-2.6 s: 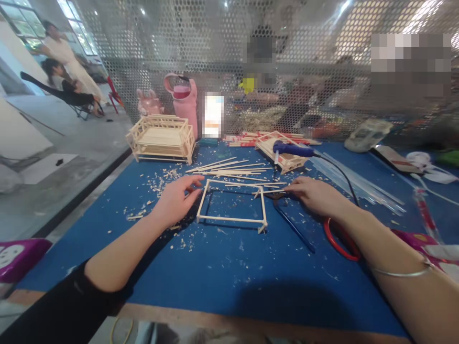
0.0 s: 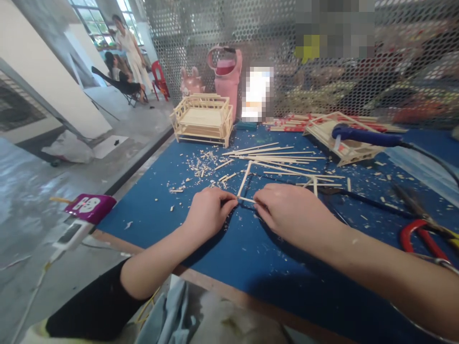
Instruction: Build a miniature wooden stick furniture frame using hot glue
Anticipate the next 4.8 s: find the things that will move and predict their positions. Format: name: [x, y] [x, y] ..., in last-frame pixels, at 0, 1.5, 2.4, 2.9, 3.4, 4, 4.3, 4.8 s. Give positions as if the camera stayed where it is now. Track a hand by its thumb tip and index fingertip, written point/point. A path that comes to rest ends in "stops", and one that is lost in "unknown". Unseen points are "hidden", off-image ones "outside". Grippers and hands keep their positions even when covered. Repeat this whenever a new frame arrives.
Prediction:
rectangular wooden stick frame: [276, 183] [281, 186] [283, 191] [282, 188] [281, 188] [279, 191] [279, 191] [281, 181]
left hand: [235, 202]/[237, 204] [241, 207]/[242, 209] [224, 196]/[229, 188] [298, 213]/[296, 207] [298, 209]/[292, 212] [230, 158]/[228, 162] [233, 164]/[223, 175] [240, 160]/[243, 161]
right hand: [257, 203]/[259, 212] [265, 205]/[267, 215] [362, 190]/[349, 194] [312, 222]/[321, 230] [313, 219]/[329, 234] [312, 224]/[319, 235] [312, 225]/[317, 235] [320, 214]/[323, 226]

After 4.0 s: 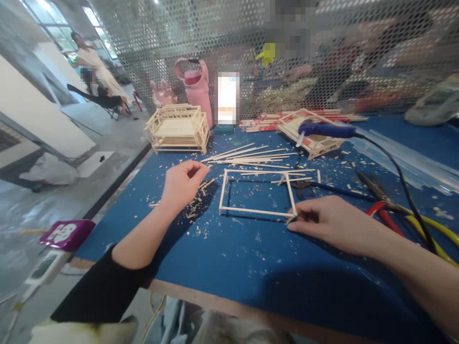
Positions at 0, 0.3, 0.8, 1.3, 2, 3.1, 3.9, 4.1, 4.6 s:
rectangular wooden stick frame: [257, 193] [258, 193] [256, 185] [260, 178] [257, 183] [257, 222] [274, 223] [263, 219] [255, 217]
left hand: [205, 168]/[205, 172] [209, 174]/[199, 186] [207, 173]/[213, 172] [307, 222]/[288, 222] [296, 214]/[283, 224] [230, 175]/[228, 181] [266, 216]/[263, 205] [287, 258]/[281, 242] [283, 245]/[277, 247]
right hand: [287, 223]/[295, 233] [287, 224]/[294, 233] [288, 214]/[295, 225] [295, 202]/[302, 215] [289, 215]/[299, 226] [303, 200]/[297, 199] [308, 215]/[289, 206] [308, 237]/[295, 242] [302, 242]/[295, 255]

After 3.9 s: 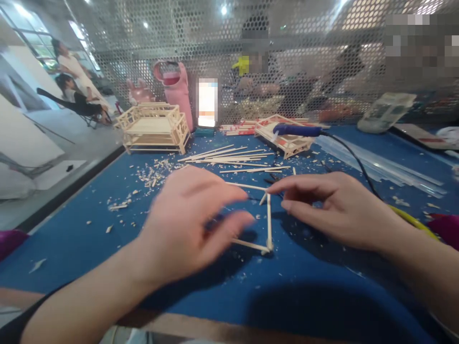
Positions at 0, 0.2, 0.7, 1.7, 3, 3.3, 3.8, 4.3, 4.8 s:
rectangular wooden stick frame: [247, 215] [235, 212] [226, 210] [229, 211] [248, 212] [248, 213] [247, 212] [248, 216] [245, 205]
left hand: [236, 204]/[233, 192] [263, 255]/[257, 238] [257, 240]/[253, 244] [238, 238]/[237, 216] [220, 249]/[220, 238] [217, 247]/[218, 236] [221, 253]/[218, 237] [182, 219]/[188, 218] [225, 168]/[220, 173]
right hand: [282, 205]/[264, 199] [283, 226]/[270, 234] [278, 234]/[271, 250] [295, 223]/[264, 218] [246, 242]/[234, 251] [244, 242]/[234, 250] [241, 239]/[234, 248] [316, 180]/[306, 188] [292, 241]/[299, 238]

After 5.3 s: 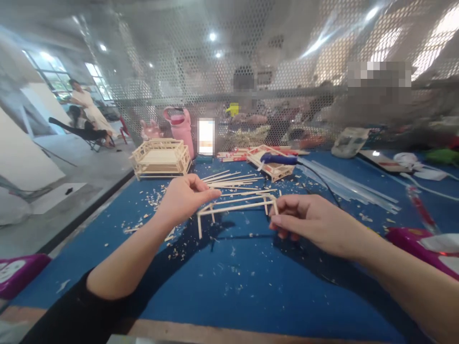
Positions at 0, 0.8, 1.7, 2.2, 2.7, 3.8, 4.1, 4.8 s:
rectangular wooden stick frame: [237, 205] [220, 233] [234, 229] [234, 227] [237, 225] [245, 221] stops
left hand: [220, 190]/[205, 195] [213, 199]/[226, 197] [230, 224]/[242, 213] [227, 223]/[246, 224] [240, 238]/[257, 216] [257, 225]/[258, 222] [259, 228]/[265, 220] [269, 248]/[270, 215]
right hand: [271, 220]/[276, 225] [241, 215]/[225, 199] [241, 232]/[238, 242] [243, 236]/[247, 252] [270, 222]/[257, 219] [273, 205]/[275, 194] [270, 207]/[270, 193] [297, 177]/[277, 192]

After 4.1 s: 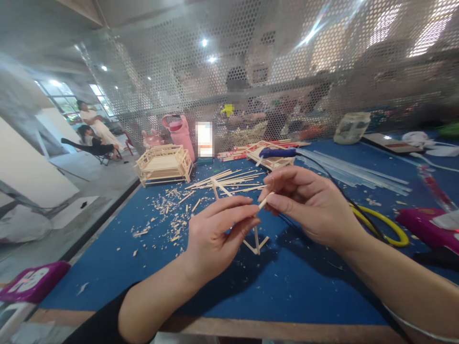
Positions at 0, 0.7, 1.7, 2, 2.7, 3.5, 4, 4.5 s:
rectangular wooden stick frame: [242, 214] [243, 212] [247, 213] [244, 214] [252, 198] [232, 214] stops
left hand: [256, 219]/[261, 211] [267, 238]/[264, 205] [236, 230]/[255, 224] [234, 233]/[258, 210] [214, 199]/[219, 195] [206, 201]/[206, 211] [187, 182]/[193, 182] [252, 197]/[229, 206]
right hand: [264, 198]/[264, 184] [290, 167]/[275, 184] [324, 215]/[334, 219] [319, 222]/[312, 211] [250, 208]/[252, 218] [239, 226]/[236, 232] [279, 197]/[285, 200] [237, 202]/[233, 214]

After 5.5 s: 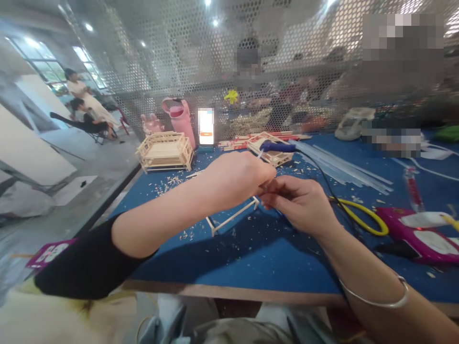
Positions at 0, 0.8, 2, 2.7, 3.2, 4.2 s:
rectangular wooden stick frame: [231, 210] [231, 210] [231, 210] [231, 210] [227, 202] [227, 203]
left hand: [257, 185]/[254, 191] [244, 197]/[235, 164] [191, 193]/[198, 193] [194, 210]/[190, 215] [246, 220]/[236, 224] [237, 218]/[237, 216]
right hand: [260, 194]/[265, 203] [241, 200]/[232, 203] [270, 229]/[291, 237] [273, 190]/[278, 198] [254, 207]/[256, 207] [282, 206]/[282, 201]

